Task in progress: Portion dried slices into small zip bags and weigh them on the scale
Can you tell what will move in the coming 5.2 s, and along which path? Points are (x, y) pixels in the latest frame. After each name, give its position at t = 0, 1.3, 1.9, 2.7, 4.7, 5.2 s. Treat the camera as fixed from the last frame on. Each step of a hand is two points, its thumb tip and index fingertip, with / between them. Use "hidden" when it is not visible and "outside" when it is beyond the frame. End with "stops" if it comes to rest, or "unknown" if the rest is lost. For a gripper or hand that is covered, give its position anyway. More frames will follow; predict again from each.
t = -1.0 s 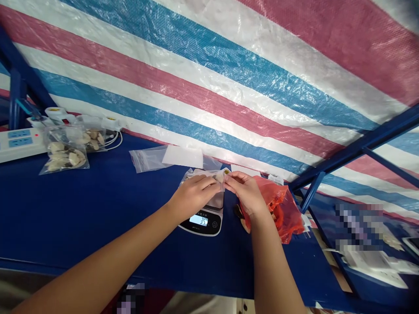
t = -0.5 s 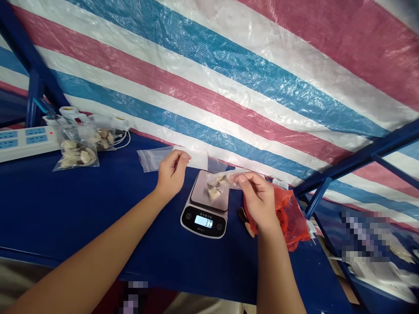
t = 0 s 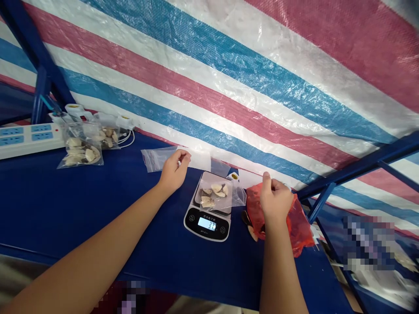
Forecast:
red plastic bag: (288, 222) (272, 215) (265, 218) stops
dried slice with dark rind: (252, 233) (252, 233) (251, 233) (240, 251) hidden hidden
left hand: (190, 157)/(191, 159) (188, 158)/(189, 161) (187, 158)/(188, 161) (188, 158)/(188, 163) (195, 164)/(195, 168) (195, 164)/(195, 169)
right hand: (260, 174)/(262, 193) (282, 223)/(282, 228) (252, 232)/(251, 231) (240, 247)/(237, 243) unknown

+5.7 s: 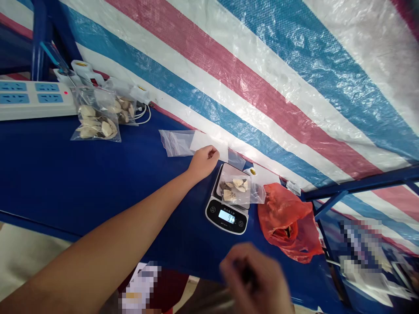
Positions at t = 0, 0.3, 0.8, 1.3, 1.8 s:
dried slice with dark rind: (247, 274) (258, 185) hidden hidden hidden
right hand: (234, 238)/(234, 250) (245, 173)/(247, 175) (268, 176)/(263, 180) (253, 183)/(254, 193) (244, 193)/(250, 195)

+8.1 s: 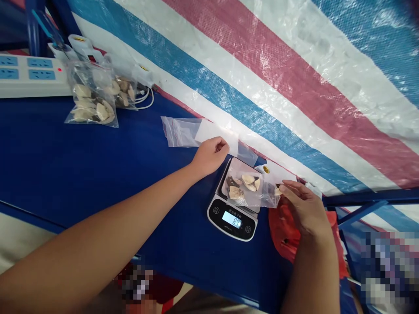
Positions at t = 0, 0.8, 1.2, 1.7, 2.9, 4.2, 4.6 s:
small clear zip bag of dried slices: (249, 188) (245, 189) (255, 193) (265, 207) (245, 184) stops
dried slice with dark rind: (279, 190) (256, 199) (270, 202) (270, 220) hidden hidden hidden
left hand: (228, 148)/(227, 153) (228, 148)/(227, 154) (228, 148)/(227, 153) (227, 148)/(226, 152) (227, 140)/(222, 144) (222, 146)/(208, 147) (221, 147)/(210, 148)
right hand: (280, 187)/(283, 182) (283, 189)/(271, 192) (292, 188)/(293, 183) (314, 197)/(308, 188) (298, 177)/(311, 198) (286, 175)/(282, 190) (264, 181)/(264, 193)

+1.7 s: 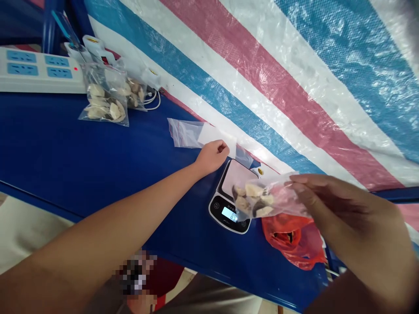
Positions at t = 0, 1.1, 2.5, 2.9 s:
small clear zip bag of dried slices: (261, 199) (242, 183) stops
left hand: (227, 150)/(226, 155) (228, 143)/(223, 147) (223, 149)/(211, 149) (222, 150)/(213, 150)
right hand: (298, 190)/(294, 185) (287, 178)/(296, 196) (277, 176)/(273, 189) (259, 181)/(258, 192)

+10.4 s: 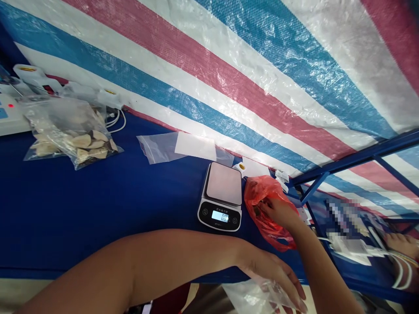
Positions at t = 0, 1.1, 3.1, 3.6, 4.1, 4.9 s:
small clear zip bag: (259, 295) (269, 259) (332, 194) (341, 191) (352, 187) (259, 188)
red plastic bag: (271, 209) (282, 211) stops
handful of dried slices: (263, 206) (312, 220) outside (371, 181) (350, 193) (256, 193)
left hand: (284, 311)/(305, 308) (312, 289)/(307, 247) outside/(378, 204) unknown
right hand: (260, 202)/(261, 206) (316, 233)/(309, 225) outside (374, 130)/(326, 134) (372, 134)/(340, 137) (281, 166)/(293, 191)

